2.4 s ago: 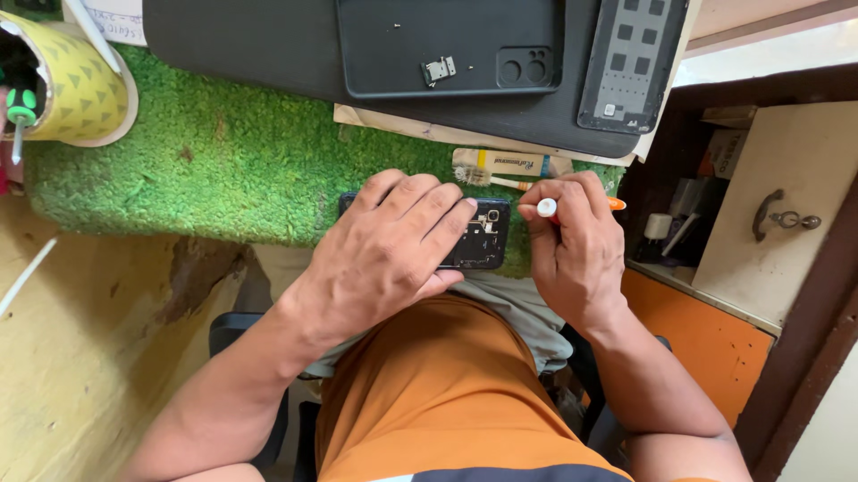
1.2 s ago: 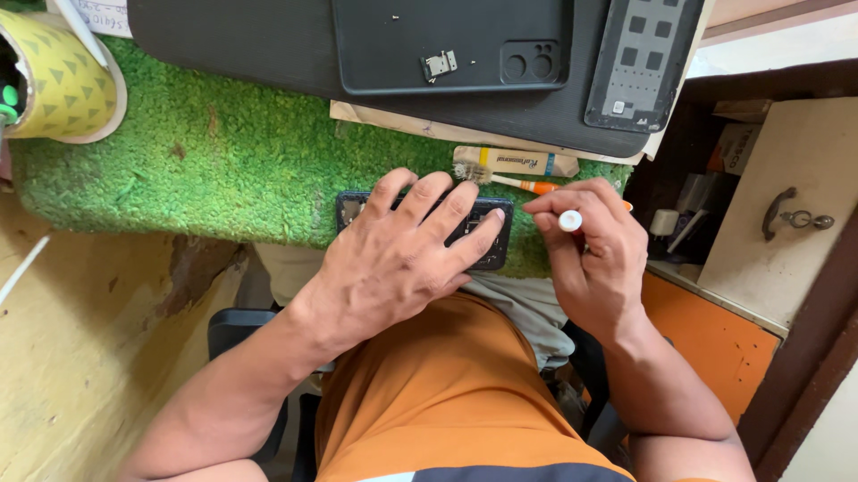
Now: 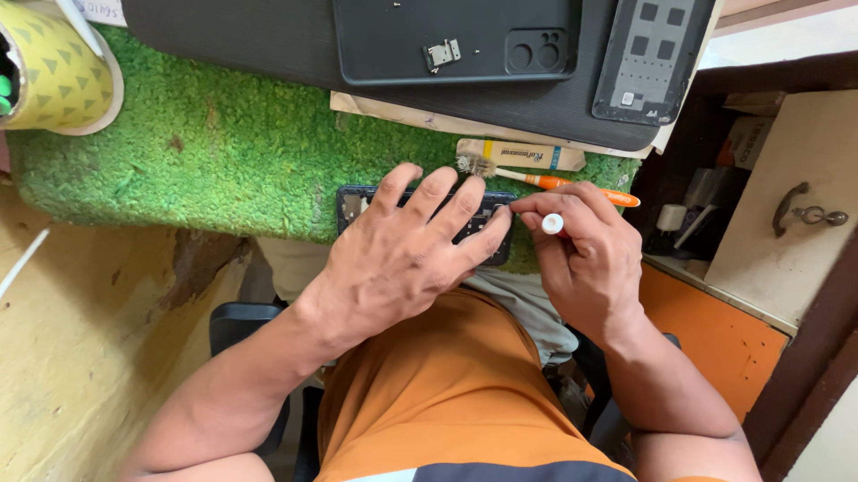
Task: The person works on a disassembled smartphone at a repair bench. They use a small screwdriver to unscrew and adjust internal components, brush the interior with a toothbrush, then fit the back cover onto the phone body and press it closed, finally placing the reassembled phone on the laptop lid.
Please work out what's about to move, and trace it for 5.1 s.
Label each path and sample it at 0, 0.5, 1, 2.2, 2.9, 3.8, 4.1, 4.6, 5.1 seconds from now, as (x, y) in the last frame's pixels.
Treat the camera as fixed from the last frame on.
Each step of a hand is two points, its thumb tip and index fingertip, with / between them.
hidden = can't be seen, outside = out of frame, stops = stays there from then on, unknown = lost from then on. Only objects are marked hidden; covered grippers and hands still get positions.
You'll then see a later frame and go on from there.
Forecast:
red and white precision screwdriver: (555, 228) (633, 218) (578, 221) (557, 235) (563, 217) (568, 223) (553, 220) (654, 186) (555, 7)
opened black smartphone body: (425, 226) (422, 226) (425, 226) (427, 227) (438, 227) (440, 228) (441, 227) (437, 223) (483, 200)
left hand: (461, 245)/(504, 207) (457, 241)/(502, 209) (461, 244)/(505, 209) (467, 244)/(510, 204) (439, 277)/(452, 182) (441, 278)/(453, 182) (440, 280)/(450, 185) (406, 275)/(411, 175) (449, 245)/(463, 150)
right hand: (532, 213)/(525, 204) (631, 218)/(684, 177) (591, 228)/(622, 225) (540, 233)/(578, 225) (558, 224)/(566, 216) (564, 225)/(585, 215) (560, 223)/(576, 225) (661, 193)/(718, 136) (518, 22)/(525, 12)

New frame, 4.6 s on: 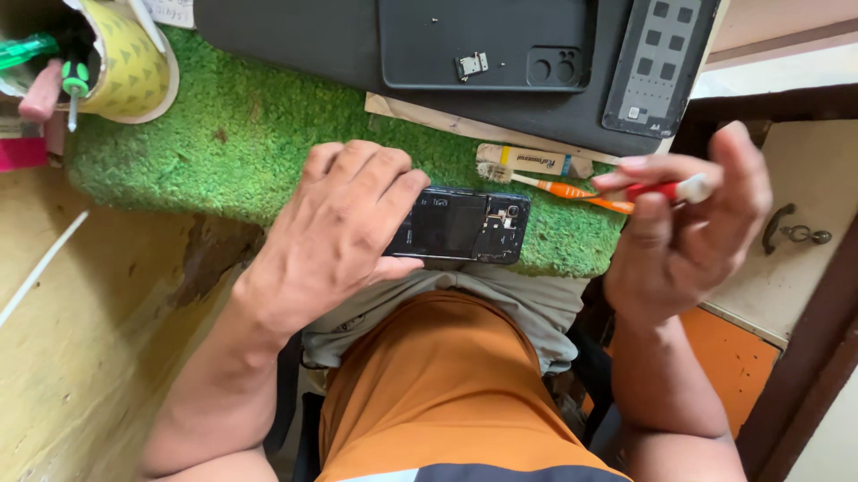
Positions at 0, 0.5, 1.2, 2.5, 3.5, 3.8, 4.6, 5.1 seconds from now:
red and white precision screwdriver: (646, 193) (561, 30) (512, 8) (475, 178) (458, 175) (443, 181) (435, 182) (453, 181)
opened black smartphone body: (444, 224) (487, 203) (487, 201) (461, 218) (460, 220) (461, 223) (464, 226) (468, 226)
left hand: (411, 273)/(422, 177) (453, 245)/(471, 156) (442, 237)/(419, 162) (425, 243)/(416, 176) (419, 246)/(412, 190) (419, 249)/(410, 210) (422, 253)/(410, 208) (422, 251)/(412, 194)
right hand: (652, 200)/(704, 150) (528, 41)/(535, 33) (483, 36)/(491, 26) (447, 167)/(437, 154) (452, 169)/(423, 152) (455, 169)/(418, 152) (436, 189)/(430, 163) (442, 185)/(445, 162)

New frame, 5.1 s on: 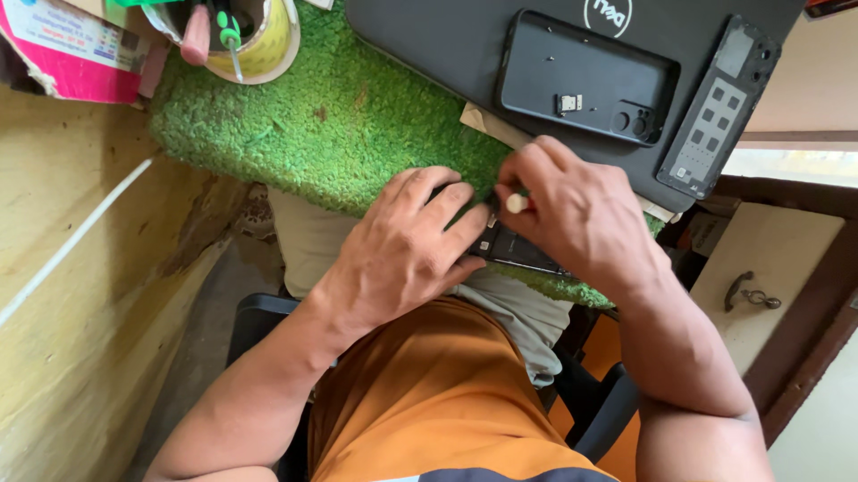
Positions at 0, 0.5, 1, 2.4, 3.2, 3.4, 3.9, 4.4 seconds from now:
red and white precision screwdriver: (517, 204) (527, 202) (529, 202) (578, 160) (564, 159) (564, 159) (566, 167) (535, 200)
right hand: (505, 204)/(515, 184) (516, 206)/(514, 186) (523, 207)/(508, 184) (583, 161)/(615, 135) (569, 155)/(598, 123) (569, 153)/(598, 121) (567, 167)/(600, 131) (531, 203)/(560, 185)

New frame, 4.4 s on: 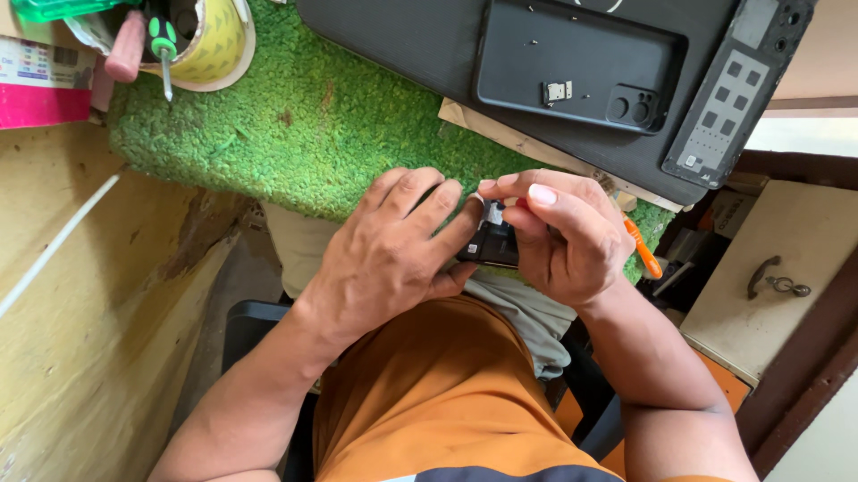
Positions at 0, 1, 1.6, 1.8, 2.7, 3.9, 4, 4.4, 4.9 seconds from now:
red and white precision screwdriver: (519, 202) (512, 201) (504, 199) (497, 205) (582, 19) (518, 239) (526, 237) (616, 223) (592, 247)
opened black smartphone body: (509, 241) (523, 239) (517, 238) (516, 242) (545, 221) (546, 214) (548, 212) (546, 223) (542, 221)
left hand: (466, 263)/(477, 200) (467, 264)/(471, 192) (468, 263)/(471, 191) (467, 265)/(470, 190) (477, 241)/(481, 167) (480, 241)/(477, 221) (480, 242)/(478, 222) (481, 243)/(475, 225) (474, 240)/(468, 228)
right hand: (517, 204)/(543, 188) (526, 194)/(525, 180) (489, 216)/(504, 193) (485, 214)/(499, 191) (563, 37)/(564, 31) (519, 240)/(502, 226) (523, 238)/(504, 224) (596, 232)/(595, 183) (607, 254)/(626, 230)

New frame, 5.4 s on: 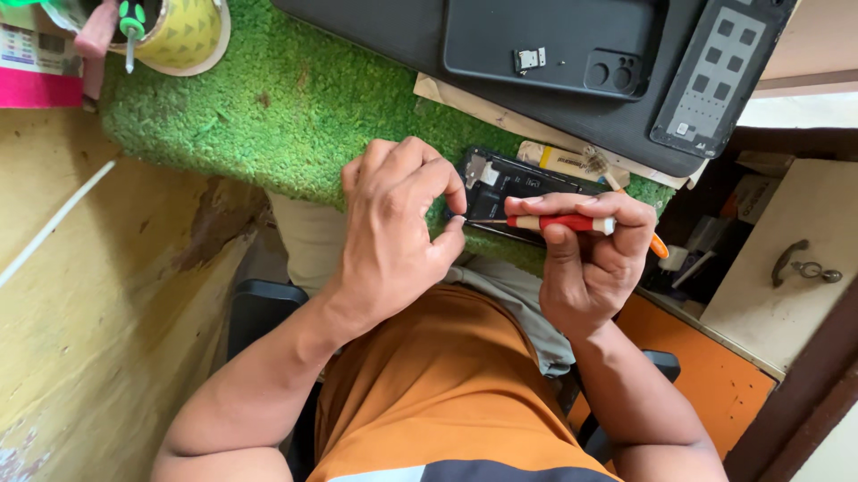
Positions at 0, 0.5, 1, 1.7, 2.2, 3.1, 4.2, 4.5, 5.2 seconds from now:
red and white precision screwdriver: (547, 222) (546, 221) (537, 232) (495, 238) (505, 240) (545, 225) (633, 51) (530, 179) (540, 184)
opened black smartphone body: (527, 195) (526, 194) (527, 195) (528, 195) (528, 195) (526, 189) (536, 200) (511, 203) (511, 206)
left hand: (455, 220)/(453, 206) (454, 221)/(453, 206) (456, 222)/(462, 204) (459, 211)/(485, 166) (462, 205)/(485, 168) (473, 221)/(483, 167) (477, 223)/(476, 153) (469, 228)/(473, 185) (470, 227)/(473, 184)
right hand: (555, 223)/(587, 213) (552, 220)/(585, 208) (535, 236)/(571, 215) (498, 240)/(510, 232) (517, 239)/(522, 234) (536, 209)/(557, 203) (609, 51)/(627, 59) (528, 182)/(516, 171) (524, 177)/(510, 168)

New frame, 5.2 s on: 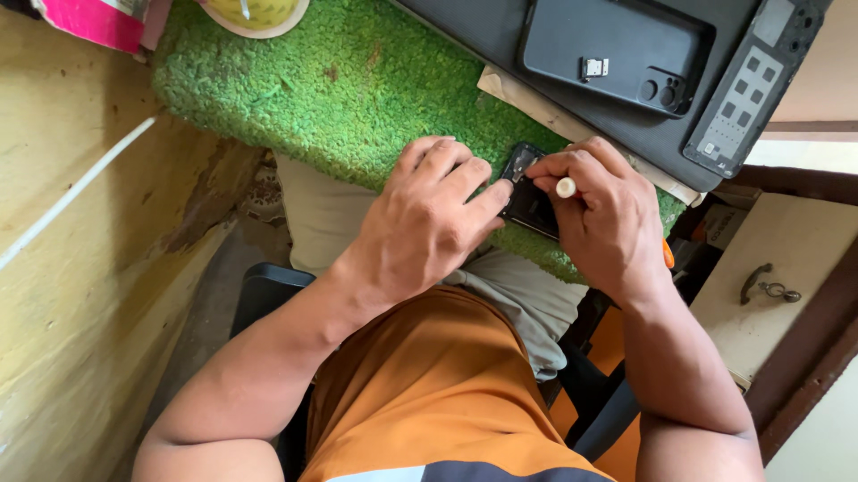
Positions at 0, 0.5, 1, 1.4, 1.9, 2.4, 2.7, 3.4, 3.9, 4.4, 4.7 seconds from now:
red and white precision screwdriver: (566, 189) (630, 181) (601, 182) (599, 181) (594, 182) (552, 188) (553, 190) (554, 191) (557, 187) (592, 190) (624, 192)
opened black smartphone body: (540, 206) (562, 203) (557, 205) (556, 206) (555, 207) (543, 207) (544, 208) (543, 207) (549, 204) (554, 204) (561, 204)
right hand: (549, 181)/(539, 171) (646, 176)/(682, 151) (611, 183)/(655, 160) (611, 183)/(655, 160) (594, 185)/(633, 165) (566, 172)/(572, 169) (575, 182)/(564, 169) (567, 180)/(579, 176) (555, 193)/(575, 177) (585, 185)/(633, 170) (628, 187)/(686, 154)

